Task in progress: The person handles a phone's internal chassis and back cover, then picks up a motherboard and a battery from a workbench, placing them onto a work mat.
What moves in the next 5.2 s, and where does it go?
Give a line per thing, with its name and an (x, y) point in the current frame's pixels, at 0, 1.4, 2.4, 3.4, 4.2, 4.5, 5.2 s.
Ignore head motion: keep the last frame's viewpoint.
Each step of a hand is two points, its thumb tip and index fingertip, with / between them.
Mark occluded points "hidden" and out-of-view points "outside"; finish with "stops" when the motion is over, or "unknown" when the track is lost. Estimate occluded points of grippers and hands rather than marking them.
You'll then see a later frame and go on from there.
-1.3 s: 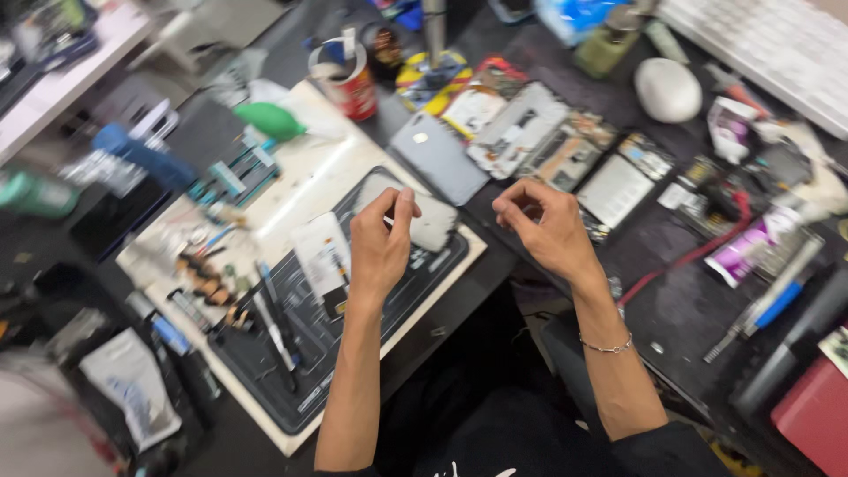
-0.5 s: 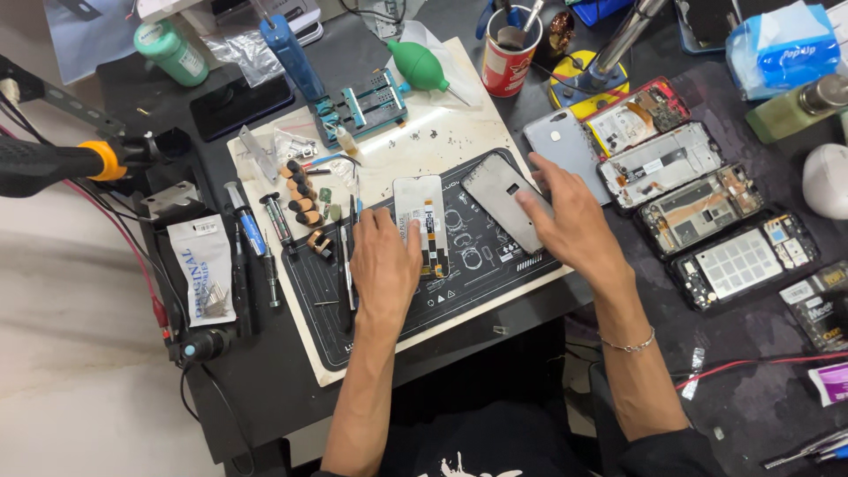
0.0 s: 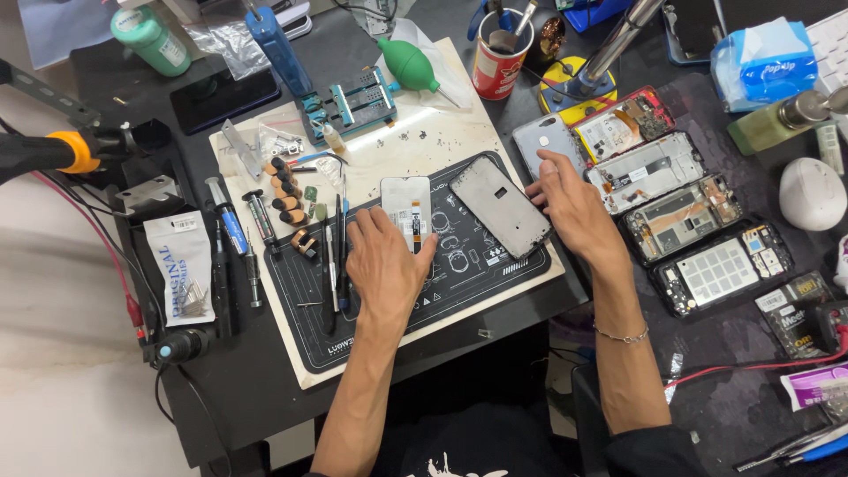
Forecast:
phone display panel with flex cable: (408, 219) (429, 210) (433, 221) (418, 209) (398, 192) (402, 197) (382, 204)
black-rimmed silver phone chassis: (500, 207) (500, 207) (500, 207) (518, 215) (523, 202) (517, 208) (494, 208)
left hand: (436, 238)/(385, 225) (404, 203)/(430, 191) (414, 204)/(437, 209) (409, 196)/(430, 207) (355, 185)/(409, 161) (364, 187)/(416, 167) (342, 196)/(394, 173)
right hand: (548, 163)/(538, 154) (573, 176)/(550, 173) (575, 181)/(547, 178) (580, 183)/(529, 178) (570, 186)/(520, 162) (559, 193)/(513, 168) (578, 189)/(505, 184)

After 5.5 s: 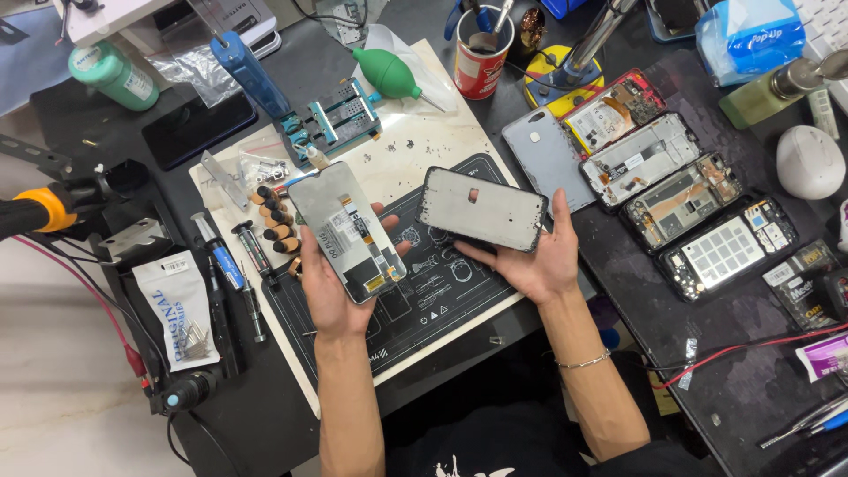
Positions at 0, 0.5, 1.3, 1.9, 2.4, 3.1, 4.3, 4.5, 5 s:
phone display panel with flex cable: (347, 232) (346, 232) (342, 234) (351, 236) (355, 233) (371, 210) (456, 232) (460, 232) (467, 235)
black-rimmed silver phone chassis: (482, 209) (491, 214) (483, 221) (517, 203) (516, 201) (514, 207) (508, 214) stops
left hand: (301, 233)/(350, 197) (298, 233)/(349, 198) (295, 234)/(344, 199) (306, 233)/(356, 202) (310, 230)/(361, 199) (350, 212)/(375, 173) (475, 260)/(435, 188) (483, 262)/(437, 189) (490, 264)/(441, 205)
right hand: (564, 191)/(485, 186) (579, 190)/(488, 187) (574, 189)/(491, 183) (592, 175)/(518, 155) (568, 177)/(512, 153) (579, 179)/(501, 155) (566, 202)/(491, 168) (559, 203)/(486, 170) (541, 210)/(476, 186)

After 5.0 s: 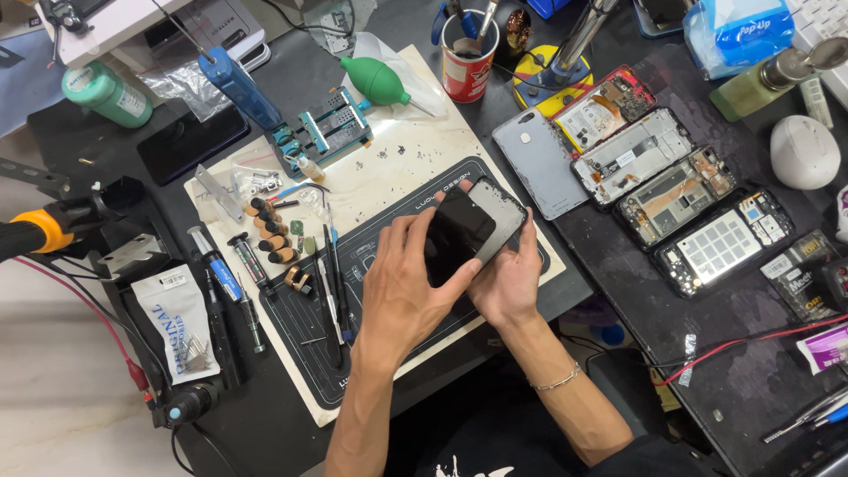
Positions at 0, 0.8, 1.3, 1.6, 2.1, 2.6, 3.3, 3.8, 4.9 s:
phone display panel with flex cable: (454, 238) (467, 234) (468, 234) (469, 235) (466, 238) (465, 240) (462, 240) (451, 239) (464, 275)
left hand: (478, 266)/(428, 209) (489, 265)/(439, 203) (493, 263)/(439, 204) (492, 265)/(439, 207) (491, 265)/(438, 211) (490, 266)/(435, 211) (485, 266)/(431, 209) (476, 261)/(421, 206) (456, 230)/(454, 230)
right hand: (529, 210)/(463, 188) (519, 213)/(454, 198) (517, 215)/(458, 197) (515, 214)/(454, 195) (512, 216)/(449, 199) (511, 219)/(448, 202) (513, 225)/(447, 213) (475, 238)/(476, 215) (490, 241)/(486, 227)

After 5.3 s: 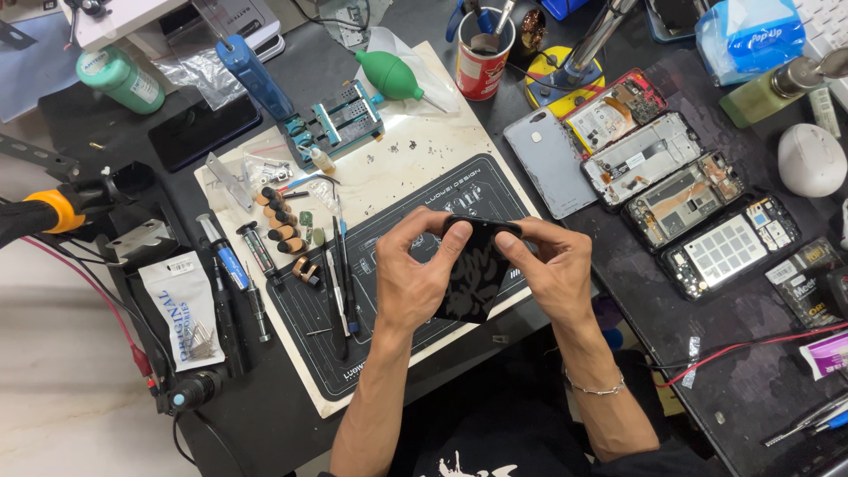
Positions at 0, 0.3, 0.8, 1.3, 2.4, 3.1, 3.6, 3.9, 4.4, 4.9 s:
phone display panel with flex cable: (474, 270) (473, 271) (476, 265) (476, 263) (472, 249) (470, 251) (485, 238) (497, 223) (500, 224) (506, 222)
left hand: (469, 225)/(465, 229) (468, 227)/(465, 228) (470, 230)/(462, 224) (472, 235)/(462, 224) (462, 213)/(455, 206) (462, 207)/(454, 202) (468, 213)/(460, 209) (471, 221)/(464, 213) (472, 228)/(463, 219) (478, 232)/(474, 201)
right hand: (500, 237)/(496, 226) (500, 237)/(496, 227) (508, 232)/(503, 223) (506, 235)/(502, 225) (499, 217)/(496, 205) (491, 218)/(491, 206) (511, 203)/(509, 198) (529, 189)/(526, 186) (540, 188)/(532, 192) (549, 187)/(541, 190)

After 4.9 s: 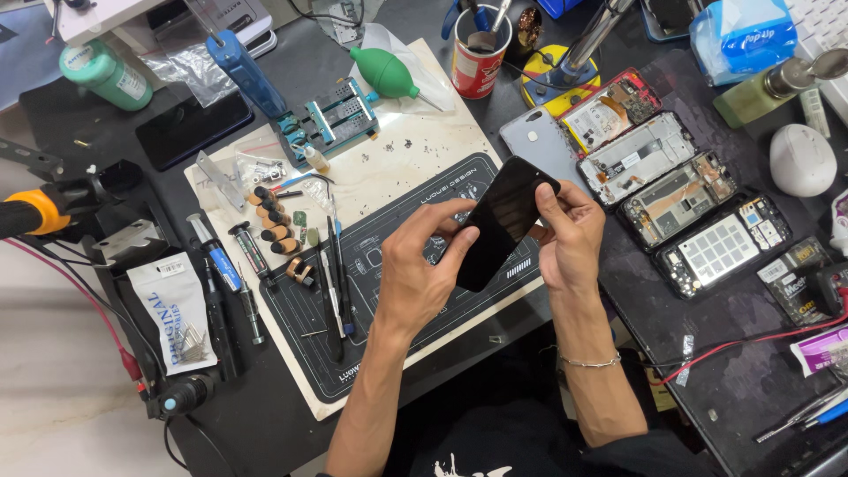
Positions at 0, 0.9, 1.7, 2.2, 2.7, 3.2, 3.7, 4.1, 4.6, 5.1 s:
phone display panel with flex cable: (504, 223) (503, 224) (502, 227) (500, 229) (483, 225) (482, 248) (477, 252) (471, 254) (470, 246) (471, 237)
left hand: (476, 232)/(472, 202) (474, 232)/(473, 197) (477, 236)/(474, 199) (473, 238)/(474, 202) (460, 241)/(464, 220) (460, 233)/(466, 220) (456, 231)/(464, 218) (449, 229)/(459, 217) (450, 228)/(448, 210) (436, 225)/(430, 209)
right hand: (546, 188)/(538, 190) (541, 187)/(536, 191) (539, 188)/(533, 190) (537, 192)/(531, 196) (517, 216)/(545, 161) (498, 225)/(495, 206) (492, 233)/(488, 211) (486, 232)/(482, 215) (491, 221)/(490, 205) (501, 214)/(502, 199)

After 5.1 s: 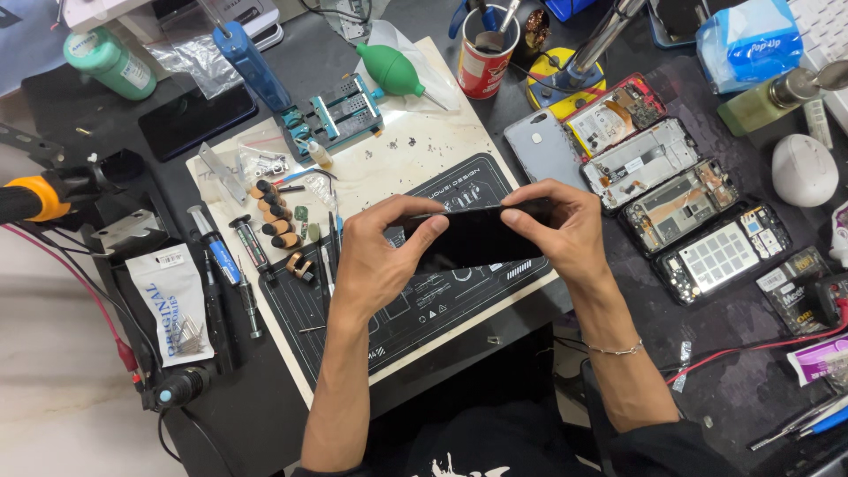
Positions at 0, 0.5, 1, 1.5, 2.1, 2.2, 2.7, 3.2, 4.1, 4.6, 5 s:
left hand: (443, 225)/(437, 209) (413, 209)/(421, 195) (436, 218)/(432, 205) (448, 223)/(446, 209) (395, 188)/(392, 174) (430, 203)/(426, 187) (454, 216)/(449, 205) (464, 231)/(460, 215) (481, 249)/(459, 198) (422, 195)/(418, 178) (481, 212)/(460, 202)
right hand: (507, 216)/(509, 201) (522, 213)/(527, 197) (516, 219)/(522, 204) (481, 255)/(482, 237) (492, 241)/(495, 234) (491, 236)/(497, 232) (479, 249)/(480, 212) (477, 229)/(473, 204) (496, 213)/(493, 201) (508, 202)/(506, 191) (504, 203)/(502, 189)

